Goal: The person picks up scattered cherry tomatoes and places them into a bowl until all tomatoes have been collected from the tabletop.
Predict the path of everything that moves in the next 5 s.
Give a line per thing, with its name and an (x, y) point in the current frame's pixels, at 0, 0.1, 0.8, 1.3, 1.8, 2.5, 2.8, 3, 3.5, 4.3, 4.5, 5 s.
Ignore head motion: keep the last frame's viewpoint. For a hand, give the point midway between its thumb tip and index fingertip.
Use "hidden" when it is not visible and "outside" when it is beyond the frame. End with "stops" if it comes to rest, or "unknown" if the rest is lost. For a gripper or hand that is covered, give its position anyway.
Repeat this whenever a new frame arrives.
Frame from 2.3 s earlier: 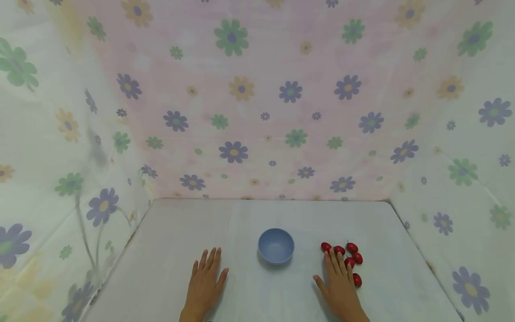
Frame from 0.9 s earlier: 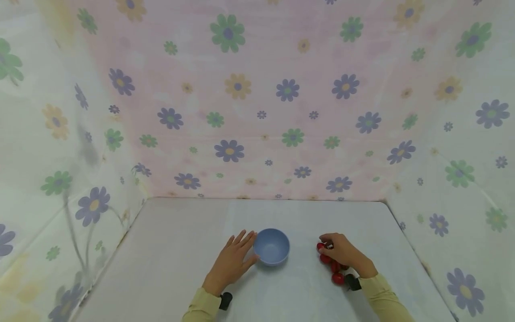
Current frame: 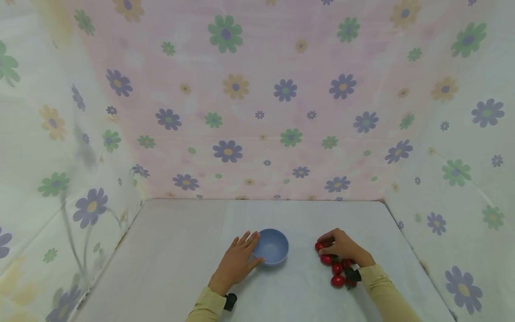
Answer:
red cherry tomato: (319, 247) (319, 247) (313, 243) (306, 242) (299, 242) (291, 243) (288, 244) (286, 243) (282, 244) (276, 245) (271, 250) (271, 250)
right hand: (313, 248) (313, 247) (306, 243) (300, 242) (293, 243) (285, 244) (281, 245) (280, 244) (276, 244) stops

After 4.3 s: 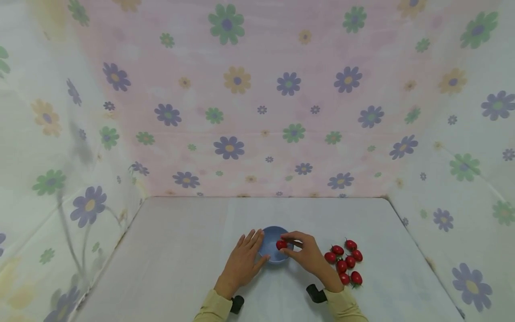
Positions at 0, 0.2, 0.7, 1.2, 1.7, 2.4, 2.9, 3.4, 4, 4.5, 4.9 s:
right hand: (276, 243) (275, 244) (277, 244) (282, 249) (292, 257) (315, 259) (324, 255) (324, 255) (322, 257) stops

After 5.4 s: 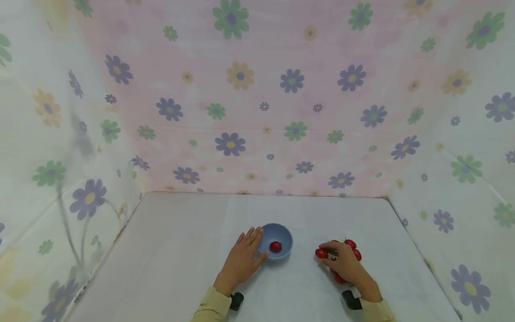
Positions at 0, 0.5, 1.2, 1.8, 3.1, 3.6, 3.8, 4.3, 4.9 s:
red cherry tomato: (321, 253) (313, 254) (305, 259) (302, 260) (281, 247) (280, 248) (276, 250) stops
right hand: (314, 253) (306, 254) (297, 259) (295, 260) (275, 247) (274, 247) (275, 247) (278, 250) (290, 259)

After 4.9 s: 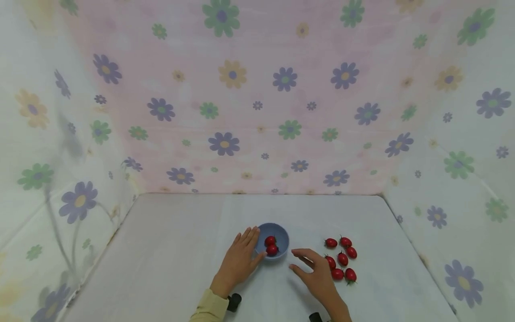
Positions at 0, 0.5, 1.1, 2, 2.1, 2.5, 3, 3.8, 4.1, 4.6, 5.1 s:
red cherry tomato: (331, 262) (331, 262) (331, 262) (327, 262) (326, 262) (324, 262) (322, 260) (315, 254) (309, 252) (303, 248) (292, 246)
right hand: (286, 258) (299, 265) (320, 260) (321, 263) (320, 263) (317, 263) (316, 262) (310, 255) (304, 252) (297, 249) (287, 246)

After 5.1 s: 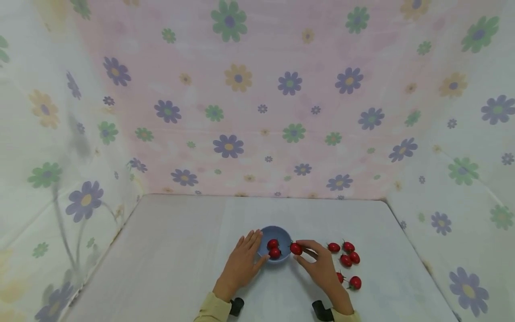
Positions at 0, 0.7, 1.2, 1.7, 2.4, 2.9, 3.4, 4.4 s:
red cherry tomato: (295, 249) (288, 243) (279, 245) stops
right hand: (289, 250) (282, 244) (280, 242) (280, 243) (284, 245) (298, 259) (313, 270) (328, 278)

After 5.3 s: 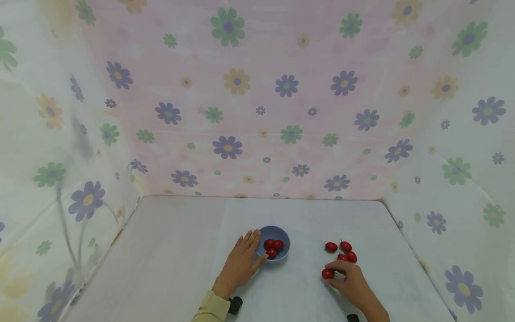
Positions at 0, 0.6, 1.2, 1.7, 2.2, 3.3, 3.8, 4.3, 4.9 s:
red cherry tomato: (327, 274) (315, 265) (301, 259) (293, 255) (285, 250) (283, 248) (275, 254) stops
right hand: (320, 275) (308, 266) (296, 259) (287, 255) (279, 250) (275, 247) (278, 246) (284, 250) (295, 260)

